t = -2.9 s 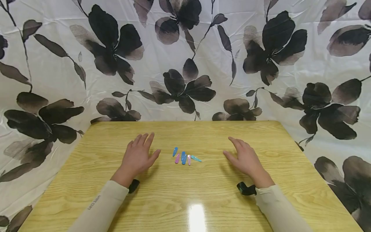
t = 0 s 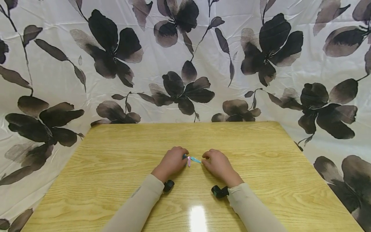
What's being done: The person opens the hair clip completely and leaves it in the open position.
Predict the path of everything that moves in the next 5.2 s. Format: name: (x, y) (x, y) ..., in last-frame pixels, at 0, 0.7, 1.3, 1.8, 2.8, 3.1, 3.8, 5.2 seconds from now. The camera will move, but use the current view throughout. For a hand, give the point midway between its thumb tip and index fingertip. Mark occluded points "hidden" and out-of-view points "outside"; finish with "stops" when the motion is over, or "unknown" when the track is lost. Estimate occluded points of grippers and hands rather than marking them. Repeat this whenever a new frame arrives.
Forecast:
teal snap hair clip: (196, 160) (195, 160) (196, 160) (196, 160) (196, 157) (196, 156) (193, 155) (191, 154)
right hand: (197, 159) (195, 161) (195, 161) (194, 161) (195, 159) (195, 157) (191, 155) (189, 154)

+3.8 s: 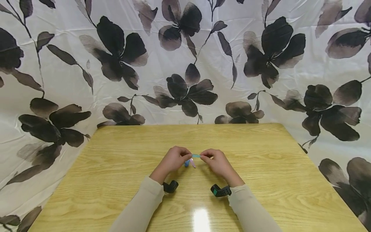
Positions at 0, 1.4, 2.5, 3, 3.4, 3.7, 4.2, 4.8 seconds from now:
teal snap hair clip: (197, 156) (194, 155) (195, 156) (195, 157) (195, 157) (195, 157) (198, 160) (201, 162)
left hand: (187, 155) (185, 154) (185, 155) (185, 156) (186, 156) (186, 157) (189, 159) (193, 162)
right hand: (194, 156) (192, 155) (194, 155) (194, 156) (194, 156) (194, 156) (197, 159) (201, 160)

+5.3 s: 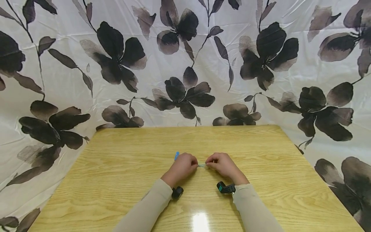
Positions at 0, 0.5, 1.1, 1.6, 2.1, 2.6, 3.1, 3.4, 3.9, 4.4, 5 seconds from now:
light pink snap hair clip: (191, 165) (191, 165) (191, 165) (191, 165) (191, 165) (191, 165) (191, 164) (191, 164) (191, 163) (192, 161) (192, 153)
left hand: (192, 165) (193, 165) (193, 166) (193, 165) (187, 158) (185, 157) (184, 158) (183, 159) (183, 159) (183, 157) (183, 152)
right hand: (200, 163) (201, 165) (201, 166) (201, 165) (197, 162) (192, 163) (189, 166) (188, 167) (189, 167) (191, 163) (192, 154)

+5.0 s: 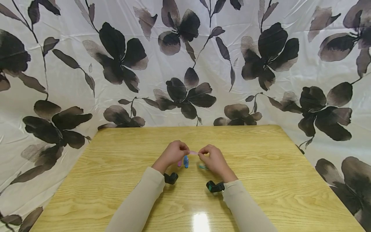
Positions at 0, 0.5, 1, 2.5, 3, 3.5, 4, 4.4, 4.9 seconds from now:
light pink snap hair clip: (194, 153) (195, 151) (194, 151) (194, 153) (194, 154) (194, 154) (195, 155) (196, 158) (197, 162)
left hand: (184, 152) (185, 150) (184, 151) (185, 154) (185, 153) (186, 153) (186, 154) (187, 157) (187, 161)

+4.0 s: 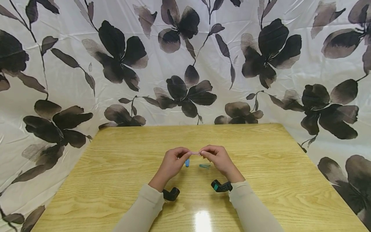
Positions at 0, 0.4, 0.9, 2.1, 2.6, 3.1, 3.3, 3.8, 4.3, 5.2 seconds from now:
light pink snap hair clip: (195, 153) (197, 157) (197, 161) (198, 169) (198, 170) (199, 171) (198, 171) (198, 171) (198, 171) hidden
left hand: (187, 153) (188, 156) (188, 160) (189, 167) (190, 169) (190, 170) (190, 170) (190, 170) (189, 170) (183, 164)
right hand: (195, 152) (197, 154) (196, 159) (197, 167) (197, 169) (197, 170) (197, 170) (198, 169) (198, 169) (189, 159)

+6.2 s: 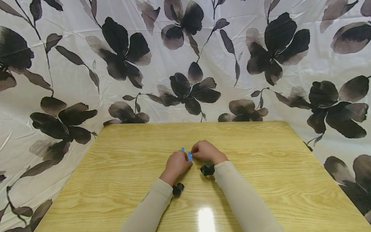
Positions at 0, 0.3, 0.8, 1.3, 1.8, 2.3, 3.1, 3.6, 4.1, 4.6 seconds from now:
blue snap hair clip: (191, 157) (191, 158) (193, 160) (194, 159) (193, 151) (193, 148) (195, 149) stops
left hand: (184, 163) (184, 163) (184, 163) (184, 163) (183, 153) (184, 148) (187, 149) stops
right hand: (187, 154) (186, 154) (189, 155) (191, 155) (192, 149) (193, 147) (195, 149) stops

